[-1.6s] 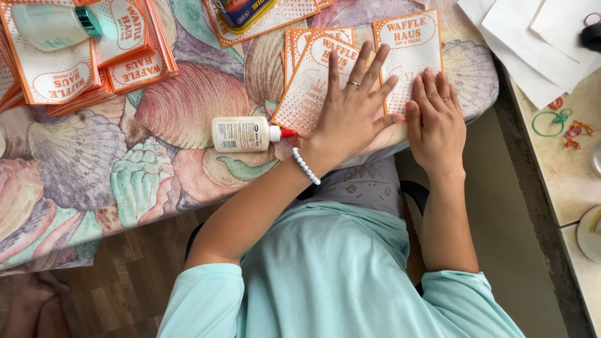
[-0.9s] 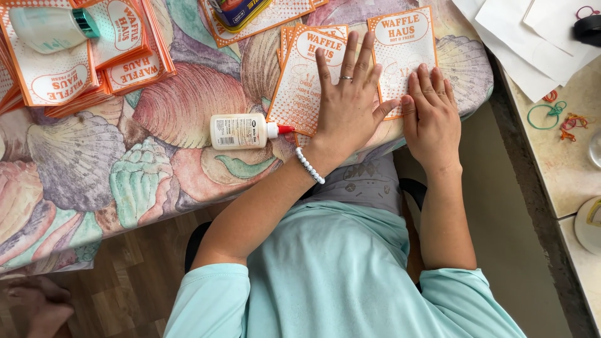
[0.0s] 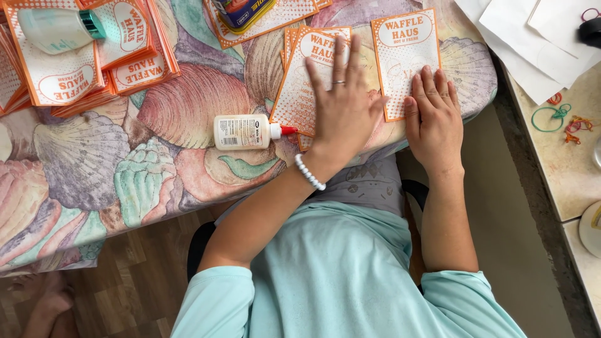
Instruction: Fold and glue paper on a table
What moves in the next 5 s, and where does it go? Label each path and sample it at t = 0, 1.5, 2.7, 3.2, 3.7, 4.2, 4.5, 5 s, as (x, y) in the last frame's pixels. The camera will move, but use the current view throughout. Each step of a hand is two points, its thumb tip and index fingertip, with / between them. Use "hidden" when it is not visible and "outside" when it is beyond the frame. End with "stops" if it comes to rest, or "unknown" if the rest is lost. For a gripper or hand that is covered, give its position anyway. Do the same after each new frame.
white glue bottle with red tip: (246, 132) (388, 82) (346, 153) (392, 112) (368, 124) (339, 139) (319, 137) (323, 136)
orange and white Waffle Haus paper wrapper: (302, 83) (297, 82) (304, 73) (297, 103) (308, 100) (307, 93) (302, 89) (303, 89)
left hand: (391, 95)/(362, 67) (304, 142)/(303, 127) (249, 117)/(228, 96) (276, 178)/(268, 149) (284, 190)/(273, 169) (283, 192)/(278, 169) (264, 181)/(282, 163) (265, 181)/(282, 162)
right hand: (409, 100)/(414, 75) (352, 105)/(371, 80) (326, 173)/(333, 139) (370, 144)/(372, 111) (495, 151)/(510, 99) (306, 144)/(329, 122) (287, 137)/(303, 131) (291, 134)/(308, 126)

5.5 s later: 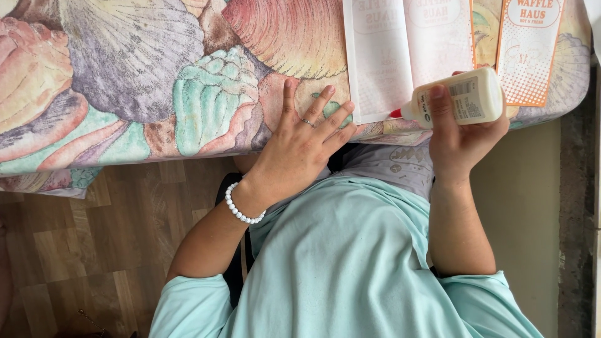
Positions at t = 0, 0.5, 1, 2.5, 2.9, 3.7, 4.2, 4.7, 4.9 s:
white glue bottle with red tip: (455, 99) (506, 96) (554, 100) (480, 105) (534, 104) (409, 85) (409, 44) (412, 15) (414, 7)
orange and white Waffle Haus paper wrapper: (408, 52) (411, 55) (407, 55) (407, 63) (410, 64) (398, 50) (391, 94) (391, 86) (396, 87)
left hand: (328, 143)/(355, 125) (327, 139)/(354, 125) (329, 136)/(352, 125) (318, 133)/(354, 124) (319, 134)/(352, 125) (328, 141)/(363, 126) (327, 147)/(361, 131) (335, 161)/(365, 142) (338, 169)/(368, 149)
right hand: (438, 85)/(460, 78) (496, 76)/(502, 89) (561, 75)/(569, 87) (468, 87)/(484, 93) (530, 85)/(557, 90) (386, 76)/(404, 79) (390, 34)/(406, 37) (391, 2)/(413, 10) outside/(414, 6)

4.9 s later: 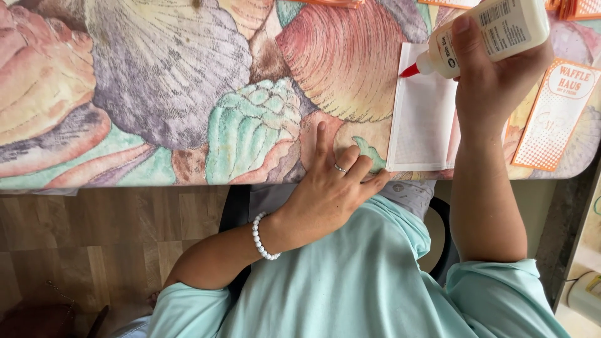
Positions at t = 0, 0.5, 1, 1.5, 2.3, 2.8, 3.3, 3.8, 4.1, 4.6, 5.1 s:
white glue bottle with red tip: (485, 36) (536, 31) (580, 179) (541, 186) outside stops
orange and white Waffle Haus paper wrapper: (434, 113) (450, 119) (443, 140) (440, 151) (422, 153) (496, 249) (498, 249) (498, 254) (457, 230) (447, 224) (453, 199)
left hand: (355, 186)/(390, 171) (351, 188)/(386, 183) (357, 202)/(346, 170) (382, 227)/(387, 200) (400, 197)/(405, 192) (451, 246)/(455, 238) (467, 254)/(467, 249) (485, 257)/(484, 245) (424, 199)/(421, 185) (463, 231)/(481, 192) (409, 174)/(413, 167)
right hand: (461, 13)/(478, 29) (531, 17)/(552, 8) (582, 175)/(582, 177) (532, 180)/(544, 188) (477, 209)/(541, 192) (521, 252)/outside (521, 244)/outside (528, 258)/(506, 235) (583, 204)/(560, 190) (461, 216)/(517, 180) (500, 197)/(555, 161)

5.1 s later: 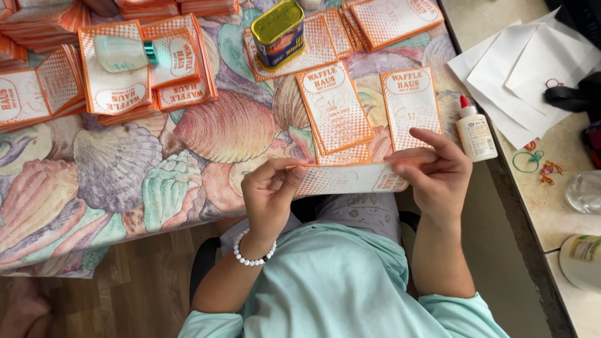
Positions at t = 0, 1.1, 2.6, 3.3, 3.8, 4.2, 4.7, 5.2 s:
orange and white Waffle Haus paper wrapper: (349, 178) (295, 175) (280, 168) (278, 163) (283, 159) (314, 184) (417, 99) (428, 99)
orange and white Waffle Haus paper wrapper: (334, 107) (334, 107) (334, 107) (334, 107) (334, 107) (334, 107) (339, 94) (348, 104)
left hand: (300, 168)/(303, 164) (246, 165)/(247, 164) (276, 207)/(263, 169) (277, 205)/(265, 167) (283, 221)/(263, 178) (304, 224)/(308, 224) (358, 144)/(352, 123) (353, 146)/(352, 144)
right hand: (394, 168)/(415, 129) (324, 136)/(333, 109) (316, 140)/(301, 106) (286, 170)/(267, 142) (353, 158)/(352, 164) (335, 195)/(337, 186) (439, 104)/(470, 72) (378, 148)/(399, 119)

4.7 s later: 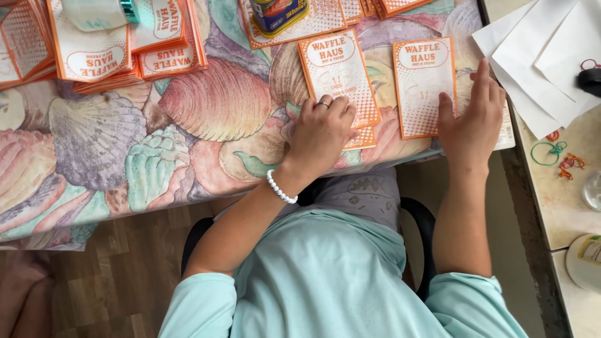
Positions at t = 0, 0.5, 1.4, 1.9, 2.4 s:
white glue bottle with red tip: (505, 130) (505, 130) (505, 130) (508, 116) (582, 113)
orange and white Waffle Haus paper wrapper: (424, 87) (436, 90) stops
orange and white Waffle Haus paper wrapper: (338, 79) (346, 93) (327, 105) (330, 114) (328, 120)
left hand: (357, 134)/(351, 111) (350, 137)/(349, 136) (306, 164)/(297, 142) (293, 189)/(297, 167) (292, 189)/(296, 169)
right hand: (449, 94)/(487, 60) (377, 142)/(401, 112) (361, 154)/(363, 147) (503, 149)/(508, 102) (584, 118)/(591, 125)

